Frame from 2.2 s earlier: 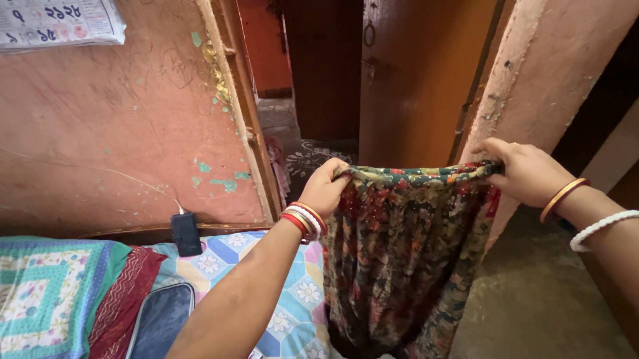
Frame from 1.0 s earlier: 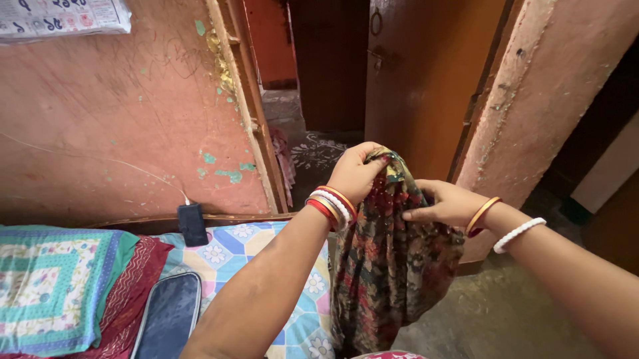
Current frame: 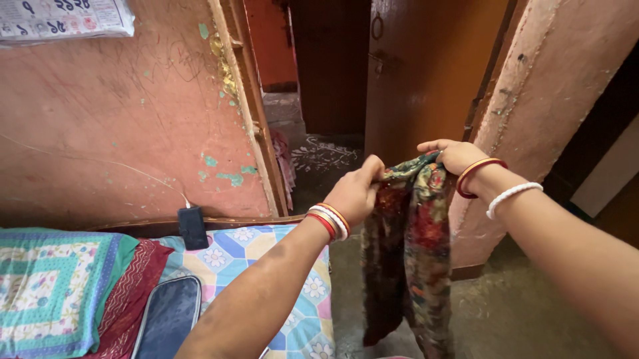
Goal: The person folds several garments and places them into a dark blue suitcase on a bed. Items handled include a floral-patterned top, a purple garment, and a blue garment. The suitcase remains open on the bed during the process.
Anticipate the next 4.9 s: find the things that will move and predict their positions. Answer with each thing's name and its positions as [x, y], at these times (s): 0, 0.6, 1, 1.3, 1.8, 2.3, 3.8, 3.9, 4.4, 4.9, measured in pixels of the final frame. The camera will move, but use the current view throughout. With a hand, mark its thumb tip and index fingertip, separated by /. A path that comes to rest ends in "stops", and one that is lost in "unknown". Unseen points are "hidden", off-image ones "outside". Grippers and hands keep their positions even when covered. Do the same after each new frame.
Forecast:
dark floral-patterned garment: [409, 249] [397, 249] [392, 248] [397, 250] [399, 248] [381, 256] [413, 253] [412, 252] [418, 239] [415, 221]
left hand: [375, 183]/[379, 171] [411, 179]/[395, 171] [393, 181]/[386, 166] [385, 179]/[384, 169] [383, 177]/[385, 168] [391, 184]/[389, 163] [401, 266]/[410, 239] [399, 274]/[412, 251] [381, 245]/[377, 237] [390, 239]/[389, 229]
right hand: [437, 161]/[419, 151] [444, 152]/[433, 145] [434, 159]/[427, 149] [434, 159]/[427, 150] [436, 157]/[428, 154] [394, 205]/[398, 165] [432, 194]/[430, 160] [432, 192]/[432, 157] [428, 160]/[446, 124] [418, 137]/[442, 100]

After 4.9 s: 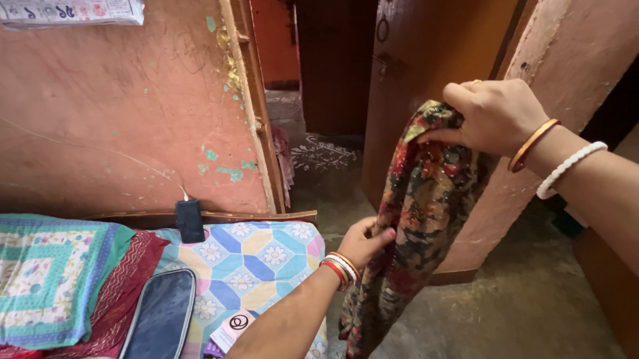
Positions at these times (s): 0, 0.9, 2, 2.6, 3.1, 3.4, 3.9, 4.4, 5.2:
dark floral-patterned garment: [417, 224] [455, 207] [398, 237] [396, 240] [382, 245] [366, 237] [379, 257] [378, 223] [415, 330]
left hand: [391, 241]/[390, 231] [362, 260]/[368, 253] [355, 184]/[358, 171] [362, 178]/[352, 168] [377, 183]/[363, 175] [358, 183]/[348, 175] [354, 250]/[319, 189] [336, 287]/[331, 272] [259, 357]/[269, 327]
right hand: [426, 140]/[453, 103] [535, 87]/[508, 78] [448, 172]/[436, 173] [459, 164]/[462, 167] [413, 176]/[425, 163] [364, 202]/[377, 171] [357, 217]/[362, 186] [369, 178]/[368, 142] [411, 280]/[360, 237]

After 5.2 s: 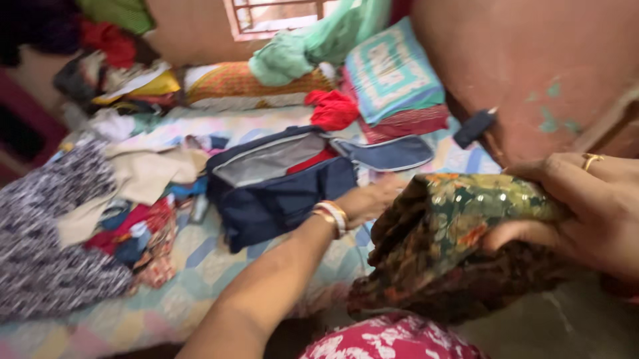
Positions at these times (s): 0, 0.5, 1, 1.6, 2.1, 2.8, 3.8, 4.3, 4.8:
dark floral-patterned garment: [454, 249] [431, 254] [369, 264] [295, 203] [284, 195] [271, 160] [299, 130] [354, 146] [324, 152]
left hand: [388, 189]/[408, 195] [416, 244]/[425, 246] [361, 239]/[372, 240] [237, 205]/[254, 157] [244, 196]/[254, 198] [241, 166]/[250, 162] [246, 130]/[255, 132] [249, 167]/[253, 168] [261, 179]/[261, 174]
right hand: [500, 232]/[519, 170] [413, 181]/[430, 162] [348, 219]/[345, 228] [297, 179]/[292, 203] [301, 178]/[291, 192] [297, 158]/[302, 159] [331, 131]/[330, 137] [374, 135]/[366, 143] [339, 141]/[337, 150]

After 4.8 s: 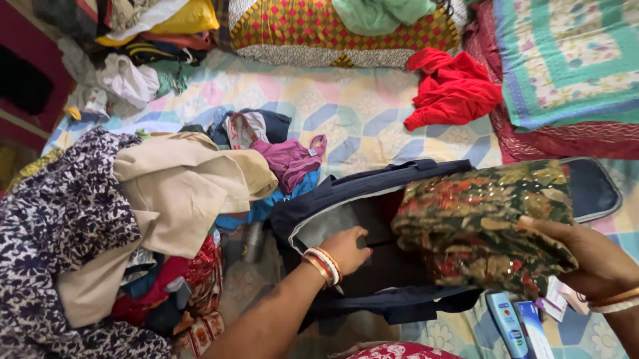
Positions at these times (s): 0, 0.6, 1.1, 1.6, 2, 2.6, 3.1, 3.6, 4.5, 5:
dark floral-patterned garment: [486, 226] [440, 241] [382, 243] [395, 235] [397, 240] [404, 239] [410, 238] [425, 232] [435, 210] [430, 217]
left hand: [368, 251]/[363, 232] [354, 290]/[349, 266] [329, 269]/[319, 237] [337, 267]/[327, 234] [341, 268]/[333, 236] [364, 220]/[372, 240] [379, 243]/[379, 253] [408, 264]/[403, 269] [417, 236]/[412, 191] [414, 256]/[406, 209]
right hand: [530, 222]/[513, 229] [470, 225]/[463, 221] [408, 238]/[406, 234] [426, 238]/[419, 223] [425, 233]/[419, 220] [410, 253]/[400, 245] [423, 258]/[420, 242] [459, 222]/[454, 216] [410, 226]/[437, 188] [412, 233]/[436, 199]

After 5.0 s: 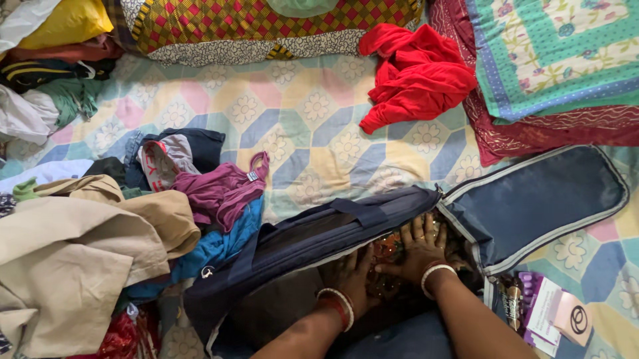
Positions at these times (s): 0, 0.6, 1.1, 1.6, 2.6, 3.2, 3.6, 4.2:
dark floral-patterned garment: [394, 257] [388, 277] [411, 311] stops
left hand: [380, 301]/[369, 242] [352, 340]/[336, 273] outside/[290, 319] outside outside outside outside [101, 357]/[45, 285]
right hand: [377, 270]/[406, 221] [400, 290]/[406, 245] outside/[429, 345] outside [508, 302]/[501, 276] [425, 301]/[425, 273] [346, 357]/[348, 323] [262, 281]/[276, 252]

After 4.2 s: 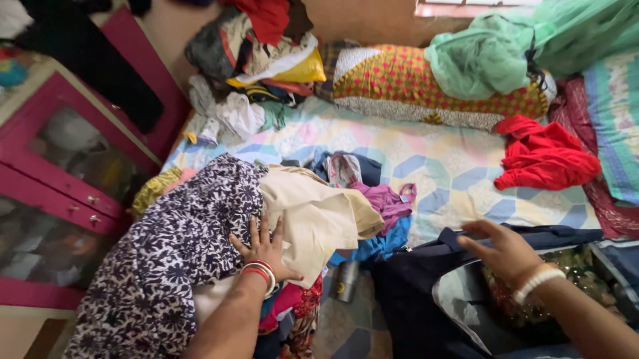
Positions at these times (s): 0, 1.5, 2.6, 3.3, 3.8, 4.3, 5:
purple garment: [386, 203] [401, 207] [571, 342] outside outside outside outside
left hand: [301, 279]/[280, 216] [296, 283]/[275, 222] [572, 316]/[580, 312] outside outside outside outside
right hand: [462, 242]/[463, 230] [406, 198]/[412, 193] [607, 321]/[592, 301] outside outside outside outside

